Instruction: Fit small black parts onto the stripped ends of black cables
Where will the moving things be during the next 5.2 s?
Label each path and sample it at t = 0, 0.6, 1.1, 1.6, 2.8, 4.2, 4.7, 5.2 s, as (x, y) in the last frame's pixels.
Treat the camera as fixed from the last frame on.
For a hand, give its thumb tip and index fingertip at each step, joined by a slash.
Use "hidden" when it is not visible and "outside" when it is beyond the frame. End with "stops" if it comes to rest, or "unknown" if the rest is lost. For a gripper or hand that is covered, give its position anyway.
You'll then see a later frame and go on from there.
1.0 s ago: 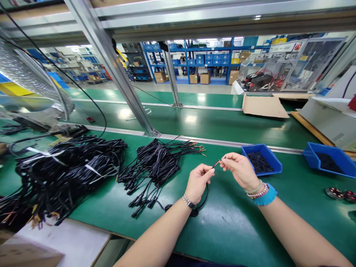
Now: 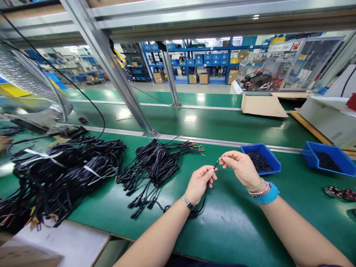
coiled black cable: (181, 213) (160, 215) (152, 228) (193, 209) (195, 207) stops
coiled black cable: hidden hidden (164, 167) (177, 189) stops
right hand: (223, 158)/(222, 158) (209, 161)/(207, 156) (171, 153)/(167, 152) (204, 192)/(200, 193) (253, 160)/(249, 161) (227, 158)/(223, 158) (227, 158)/(224, 159) (222, 166)/(222, 171)

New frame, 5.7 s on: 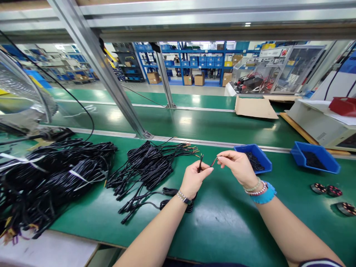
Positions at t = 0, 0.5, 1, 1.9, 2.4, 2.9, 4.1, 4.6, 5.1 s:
coiled black cable: (189, 208) (189, 207) (189, 207) (189, 207) (167, 205) (167, 205) (199, 173) (188, 106) (189, 123)
coiled black cable: (170, 192) (170, 191) (171, 191) (171, 192) (171, 192) (170, 192) (195, 168) (188, 102) (189, 122)
coiled black cable: hidden hidden hidden hidden hidden hidden hidden (159, 173) (160, 209)
left hand: (213, 169)/(209, 170) (213, 169)/(209, 170) (214, 169)/(209, 171) (213, 169)/(208, 171) (211, 169)/(207, 173) (210, 169)/(208, 174) (194, 177)/(196, 160) (153, 180)/(164, 172) (168, 211)/(169, 193)
right hand: (219, 158)/(217, 158) (220, 158)/(218, 159) (220, 158)/(218, 158) (215, 165)/(213, 153) (218, 160)/(219, 149) (218, 160)/(219, 150) (205, 143)/(207, 148) (211, 73)/(211, 77) (219, 123)/(218, 125)

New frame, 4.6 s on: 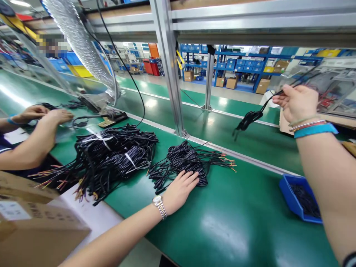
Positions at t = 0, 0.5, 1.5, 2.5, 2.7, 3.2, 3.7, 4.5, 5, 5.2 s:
coiled black cable: (248, 121) (244, 139) stops
coiled black cable: (250, 117) (245, 139) stops
coiled black cable: (196, 180) (196, 224) (211, 257) (195, 247) (194, 247) (194, 247) (194, 247) (194, 248) (199, 251) (200, 252)
left hand: (190, 186)/(201, 181) (204, 229)/(205, 209) (293, 247)/(289, 253) (266, 208)/(263, 209) (265, 207)/(262, 210) (267, 208)/(263, 212) (267, 209)/(259, 209) (268, 211)/(263, 214) (268, 209)/(265, 214) (268, 208)/(267, 211)
right hand: (284, 88)/(279, 92) (263, 141)/(260, 141) (294, 241)/(281, 239) (308, 198)/(305, 200) (298, 199)/(294, 198) (277, 202)/(274, 200) (267, 208)/(265, 208) (280, 203)/(275, 202) (280, 206)/(271, 195) (300, 192)/(294, 194)

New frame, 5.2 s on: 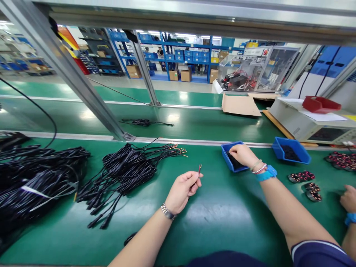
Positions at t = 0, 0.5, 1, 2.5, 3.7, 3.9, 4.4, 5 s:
coiled black cable: (131, 240) (128, 239) (129, 240) (124, 236) (186, 203) stops
coiled black cable: hidden hidden hidden (153, 193) (184, 201) stops
left hand: (199, 174)/(202, 177) (197, 174)/(195, 176) (198, 176)/(197, 178) (189, 171)/(194, 169) (198, 175)/(199, 175) stops
right hand: (231, 153)/(228, 156) (224, 154)/(224, 155) (205, 165)/(205, 165) (177, 175)/(182, 176) (231, 155)/(230, 158) (233, 157)/(232, 158) (236, 158)/(235, 159) (235, 155)/(235, 155)

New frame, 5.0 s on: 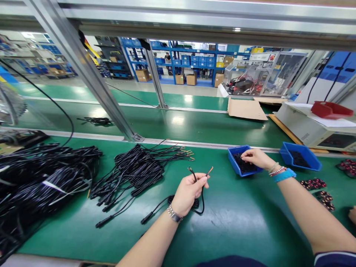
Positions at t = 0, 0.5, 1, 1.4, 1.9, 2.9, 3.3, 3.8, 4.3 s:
coiled black cable: (195, 205) (140, 236) (143, 232) (143, 232) (144, 232) (146, 231) (146, 230) (147, 230) (144, 235)
right hand: (242, 159)/(242, 159) (213, 164)/(214, 167) (211, 168)/(209, 168) (211, 167)/(209, 168) (209, 168)/(208, 170) (211, 165)/(211, 166) (208, 170)/(208, 161) (213, 163)/(214, 155) (210, 171)/(207, 164)

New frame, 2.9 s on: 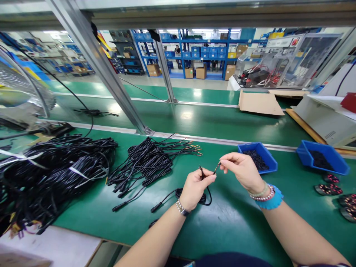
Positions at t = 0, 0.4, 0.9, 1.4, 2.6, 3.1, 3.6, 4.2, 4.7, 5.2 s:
coiled black cable: (154, 223) (154, 223) (155, 223) (152, 228) (187, 118) (196, 119) stops
coiled black cable: (201, 199) (202, 199) (202, 199) (202, 202) (186, 116) (196, 118) stops
coiled black cable: hidden hidden hidden hidden (163, 213) (190, 166) (188, 218) (184, 221) stops
left hand: (215, 175)/(214, 177) (213, 173)/(213, 175) (214, 173)/(214, 175) (210, 170)/(214, 173) (166, 215)/(169, 207) (204, 172)/(204, 174) (213, 169)/(214, 168) (213, 175)/(211, 176) (211, 174)/(207, 174) (211, 174)/(208, 175)
right hand: (221, 162)/(220, 162) (218, 166)/(218, 157) (223, 160)/(224, 151) (219, 168)/(216, 160) (222, 110)/(224, 111) (229, 120)/(230, 120) (253, 156)/(251, 158) (250, 152)/(250, 154) (215, 158)/(214, 159) (216, 159)/(214, 161)

